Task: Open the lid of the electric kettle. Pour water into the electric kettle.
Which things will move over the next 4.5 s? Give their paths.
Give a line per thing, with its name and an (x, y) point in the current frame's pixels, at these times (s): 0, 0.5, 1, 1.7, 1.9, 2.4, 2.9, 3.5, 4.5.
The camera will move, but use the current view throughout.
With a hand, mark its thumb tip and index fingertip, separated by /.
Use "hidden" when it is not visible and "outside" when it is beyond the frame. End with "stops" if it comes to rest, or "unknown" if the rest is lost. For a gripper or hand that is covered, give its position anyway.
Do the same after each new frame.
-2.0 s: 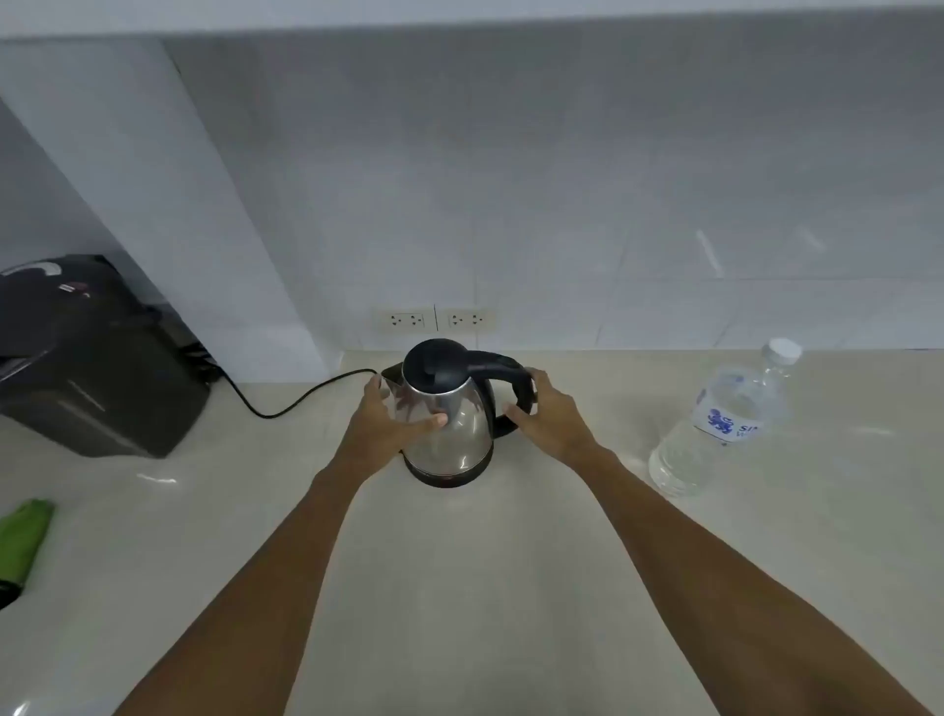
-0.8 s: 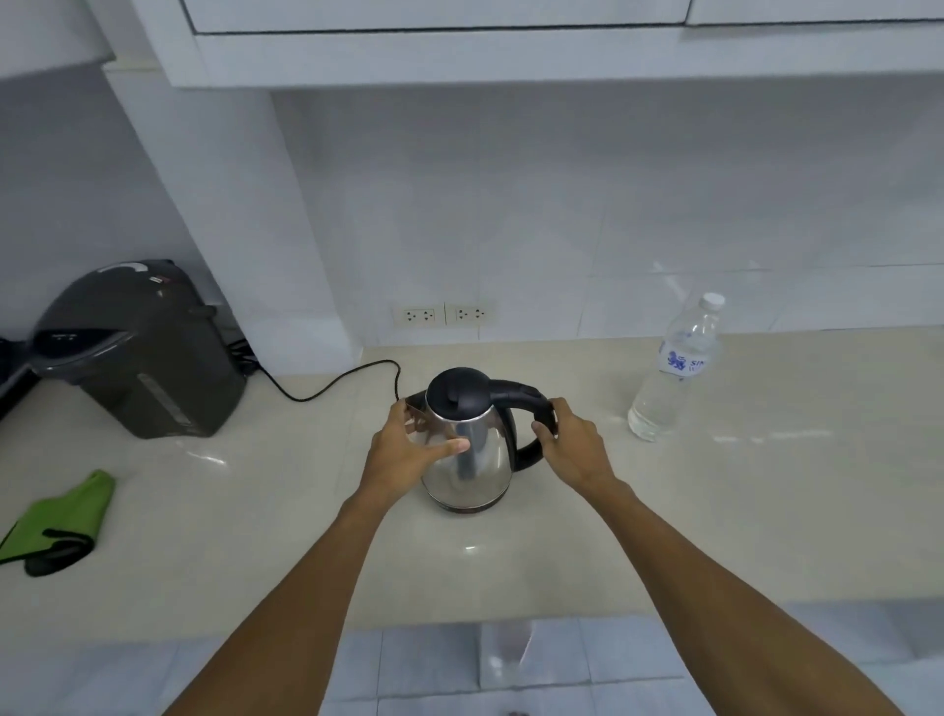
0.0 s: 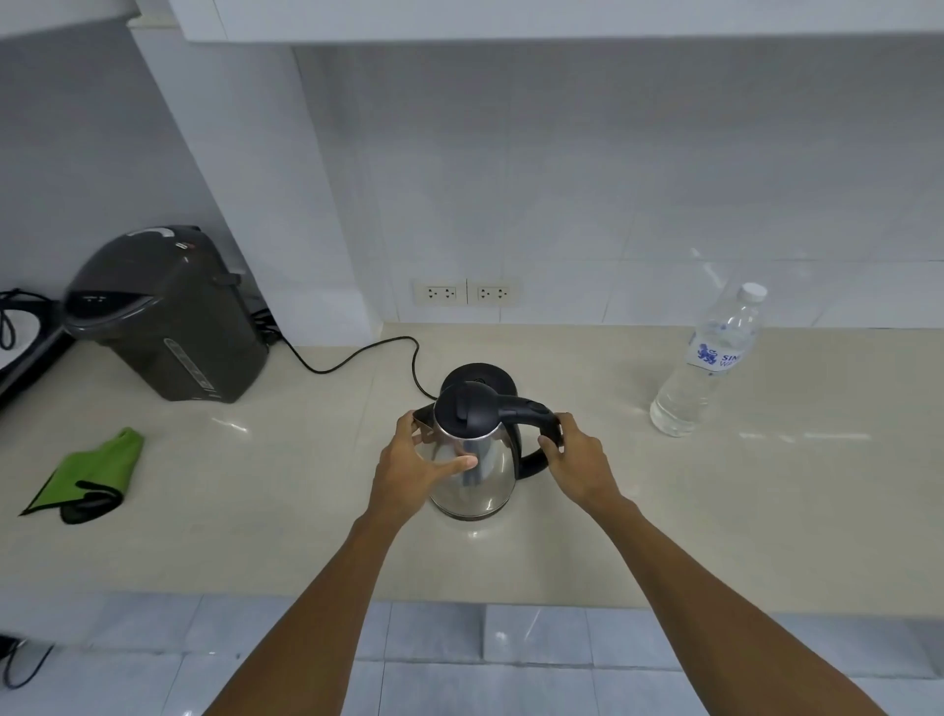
left hand: (479, 459)/(430, 415) (457, 477)/(403, 405) (444, 470)/(408, 402) (441, 466)/(413, 398) (438, 465)/(416, 401) (441, 467)/(422, 405) (447, 471)/(421, 405) (452, 473)/(422, 410) (759, 365)/(706, 312)
right hand: (546, 438)/(551, 429) (451, 402)/(481, 385) (458, 402)/(480, 386) (466, 394)/(483, 388) (476, 388)/(484, 384) (506, 375)/(496, 382) (558, 387)/(544, 394) (571, 402)/(563, 410) (778, 311)/(784, 307)

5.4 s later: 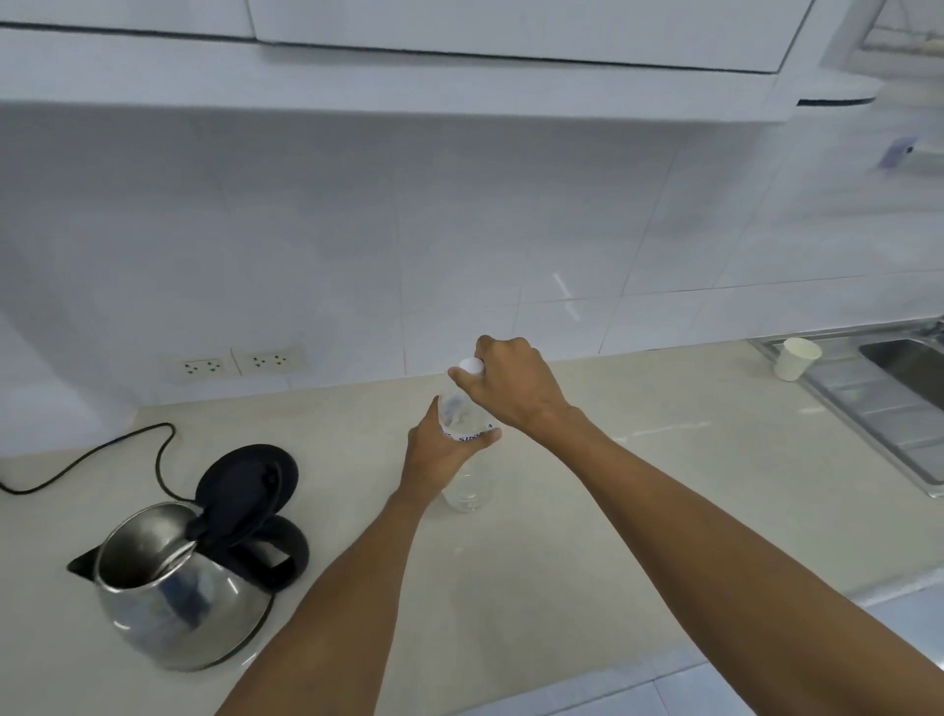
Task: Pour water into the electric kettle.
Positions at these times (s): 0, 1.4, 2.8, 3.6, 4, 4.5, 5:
clear plastic water bottle with blue label: (468, 440) outside outside outside outside outside outside
white bottle cap: (470, 366) outside (246, 518) (250, 501) stops
left hand: (504, 430)/(464, 414) outside (1, 707)/outside outside outside outside outside
right hand: (457, 365)/(488, 367) outside/(37, 550) (245, 534)/(227, 509) (250, 518)/(232, 491) (241, 516)/(225, 489) (239, 516)/(224, 489) (241, 524)/(226, 496)

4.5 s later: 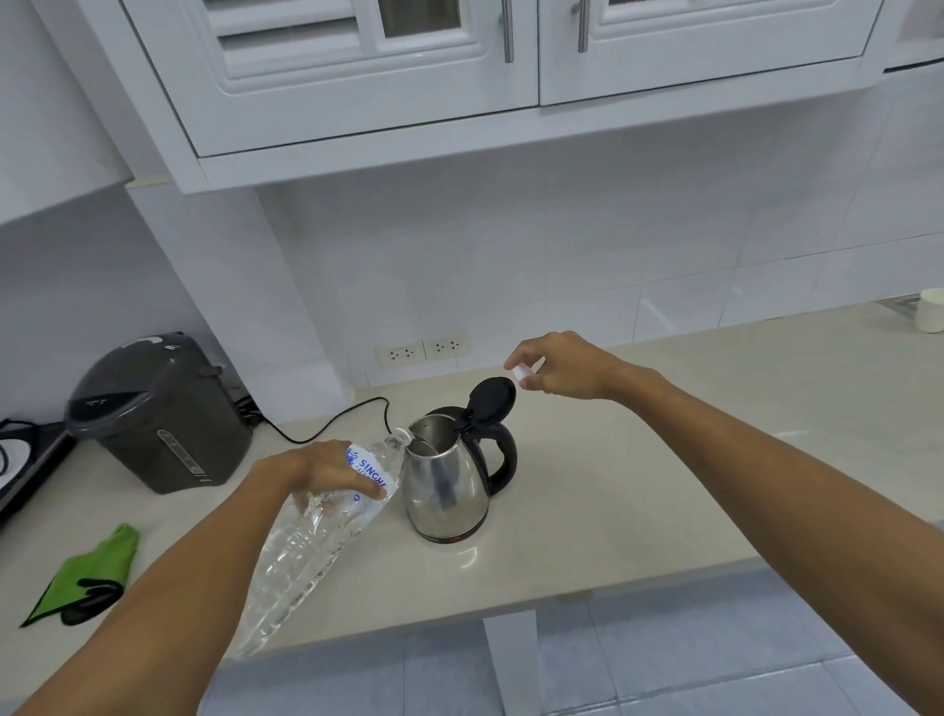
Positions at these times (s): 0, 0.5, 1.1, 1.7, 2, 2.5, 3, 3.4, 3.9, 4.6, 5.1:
clear plastic water bottle with blue label: (316, 537) (313, 537) (334, 534) (409, 513) (418, 512) (421, 527) (439, 524) (509, 474) (631, 380) (634, 349) (626, 354)
white bottle cap: (521, 372) (522, 374) (494, 388) (448, 384) (464, 398) (464, 410) (477, 408) (531, 365) (655, 304) (641, 295) (627, 298)
left hand: (389, 498)/(357, 488) (390, 496)/(359, 490) (402, 489)/(363, 480) (453, 468)/(420, 444) (463, 480)/(429, 441) (466, 497)/(445, 434) (487, 490)/(458, 432) (552, 447)/(508, 404) (668, 365)/(628, 339) (659, 340)/(623, 320) (647, 359)/(609, 338)
right hand: (524, 379)/(508, 368) (526, 383)/(510, 372) (496, 393)/(491, 384) (450, 394)/(442, 381) (480, 404)/(459, 392) (473, 420)/(456, 408) (507, 397)/(496, 402) (511, 415)/(531, 388) (649, 340)/(652, 318) (643, 320)/(645, 302) (633, 324)/(635, 305)

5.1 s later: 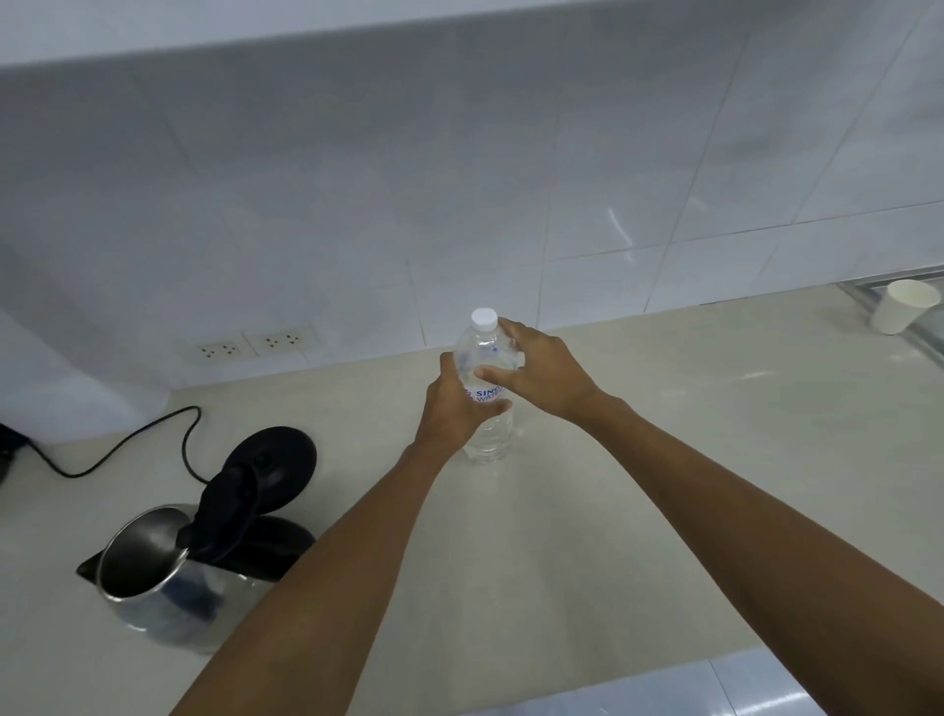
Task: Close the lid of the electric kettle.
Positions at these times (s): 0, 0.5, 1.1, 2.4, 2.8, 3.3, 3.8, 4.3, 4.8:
steel electric kettle with black lid and handle: (180, 582) (180, 582) (180, 582) (152, 612) (155, 610) (157, 607) (184, 592) (185, 586) (170, 482)
left hand: (510, 403)/(468, 364) (432, 408)/(396, 366) (72, 562)/(70, 522) (105, 626)/(98, 553) (106, 625)/(100, 557) (108, 624)/(99, 556) (116, 627)/(113, 575) (125, 626)/(120, 561) (107, 500)/(99, 452)
right hand: (475, 372)/(492, 330) (487, 395)/(521, 355) (190, 534)/(251, 496) (91, 595)/(136, 510) (89, 595)/(145, 508) (110, 604)/(171, 499) (220, 594)/(282, 514) (254, 550)/(271, 522) (240, 434)/(258, 409)

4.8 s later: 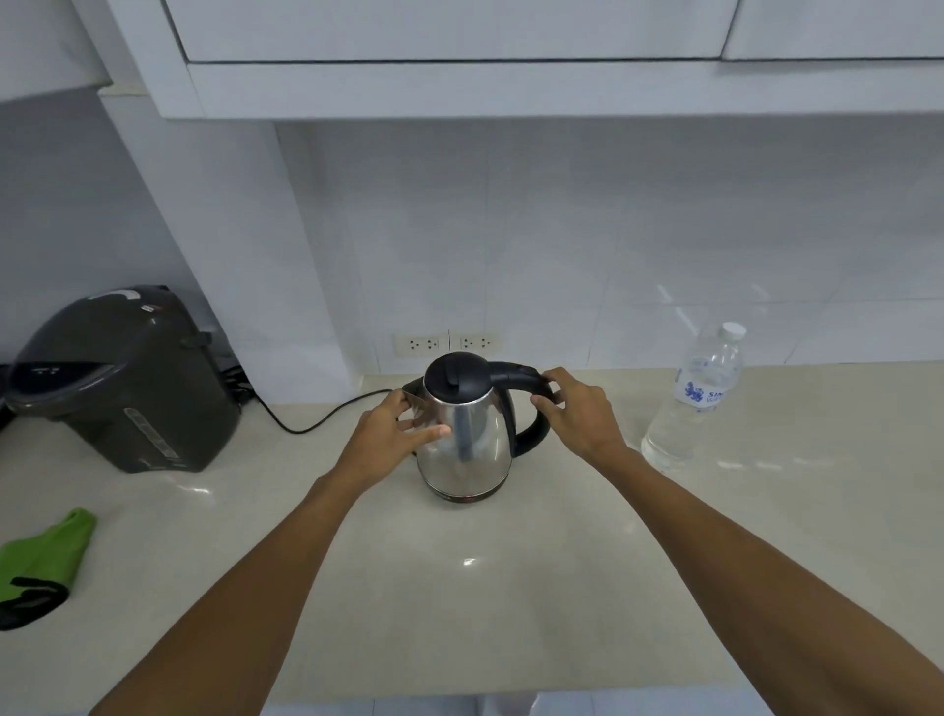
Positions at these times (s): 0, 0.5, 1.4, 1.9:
steel electric kettle with black lid and handle: (463, 430) (468, 391) (469, 411) (468, 411)
left hand: (448, 428)/(429, 394) (456, 391)/(436, 366) (456, 412)/(435, 383) (454, 416)/(429, 380)
right hand: (537, 396)/(543, 379) (524, 366)/(531, 354) (529, 392)/(535, 379) (531, 362)/(534, 380)

